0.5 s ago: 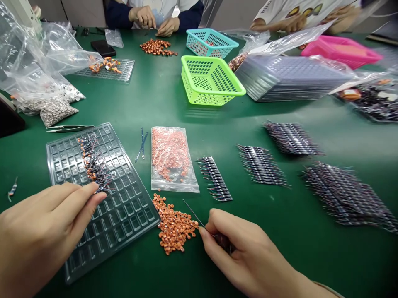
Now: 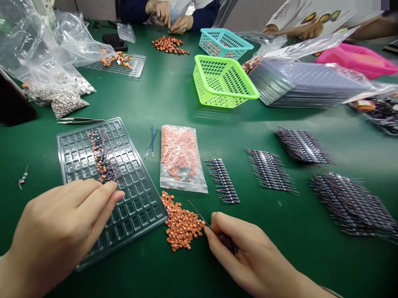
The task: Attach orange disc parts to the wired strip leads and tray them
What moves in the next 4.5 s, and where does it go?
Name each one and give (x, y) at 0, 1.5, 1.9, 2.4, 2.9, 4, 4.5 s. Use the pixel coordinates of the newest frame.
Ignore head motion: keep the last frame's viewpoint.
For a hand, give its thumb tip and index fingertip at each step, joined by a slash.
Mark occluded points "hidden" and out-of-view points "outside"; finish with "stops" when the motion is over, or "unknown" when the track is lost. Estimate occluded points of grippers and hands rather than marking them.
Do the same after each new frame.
thin dark blue pick tool: (200, 215) (236, 192) (205, 197) (199, 203) (200, 204) (198, 207) (199, 208)
small strip of wired leads: (228, 243) (240, 223) (228, 221) (235, 223) (238, 225) stops
left hand: (115, 200)/(115, 193) (101, 170)/(102, 168) (104, 169)/(100, 164) (122, 179)/(117, 175) stops
right hand: (208, 226)/(228, 249) (244, 210)/(230, 211) (218, 211)/(218, 221) (216, 215)/(219, 230) (214, 215)/(221, 231) (215, 216)/(218, 232) (216, 217)/(220, 232)

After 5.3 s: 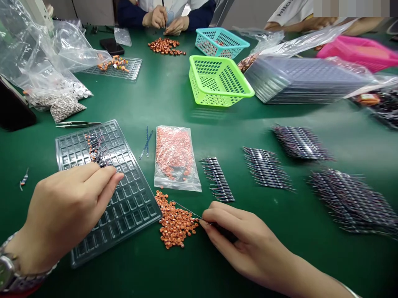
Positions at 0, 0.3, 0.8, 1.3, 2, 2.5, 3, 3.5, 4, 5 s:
thin dark blue pick tool: (190, 212) (191, 214) (188, 232) (189, 257) (192, 207) (190, 205) (191, 208) (192, 210) (191, 210) (194, 208)
small strip of wired leads: (224, 233) (223, 233) (217, 250) (221, 297) (228, 228) (225, 227) (226, 229) (228, 231) (223, 232) (226, 234)
left hand: (115, 180)/(110, 181) (117, 183)/(112, 182) (183, 252)/(190, 248) (185, 265)/(190, 278) (92, 180)/(85, 186) (90, 178)/(80, 183) stops
right hand: (208, 220)/(209, 234) (206, 219)/(208, 235) (204, 244)/(207, 259) (218, 289)/(206, 266) (208, 219)/(216, 236) (207, 218)/(212, 234) (206, 219)/(215, 236) (208, 222)/(216, 240) (206, 220)/(214, 239) (205, 221)/(218, 240)

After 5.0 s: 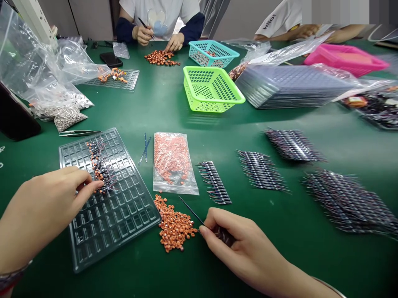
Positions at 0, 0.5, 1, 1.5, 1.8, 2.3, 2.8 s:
thin dark blue pick tool: (193, 211) (193, 212) (194, 212) (191, 214) (187, 215) (199, 210) (179, 230)
small strip of wired leads: (224, 236) (224, 236) (223, 238) (218, 243) (214, 243) (219, 239) (196, 271)
left hand: (95, 183)/(82, 192) (96, 184)/(82, 191) (98, 183)/(83, 191) (98, 184)/(83, 192) (100, 186)/(86, 193) (118, 194)/(110, 203) (186, 273)/(188, 266)
right hand: (204, 224)/(217, 243) (203, 225)/(217, 244) (202, 226)/(215, 245) (201, 229)/(213, 249) (199, 229)/(215, 250) (204, 224)/(220, 247) (190, 260)/(198, 271)

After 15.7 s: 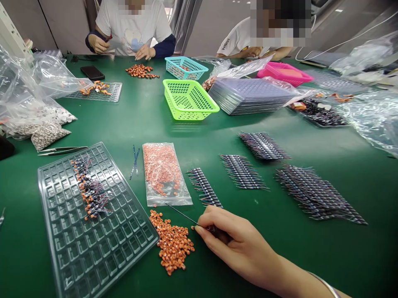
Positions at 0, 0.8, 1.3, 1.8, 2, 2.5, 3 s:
thin dark blue pick tool: (184, 215) (178, 217) (196, 244) (219, 228) (215, 223) (200, 204) (183, 209)
small strip of wired leads: (218, 233) (216, 234) (213, 272) (234, 278) (226, 263) (212, 239) (206, 234)
right hand: (202, 224)/(205, 238) (195, 222)/(207, 241) (214, 280)/(209, 280) (239, 278)/(207, 253) (231, 258)/(208, 238) (215, 234)/(202, 224) (196, 226)/(199, 234)

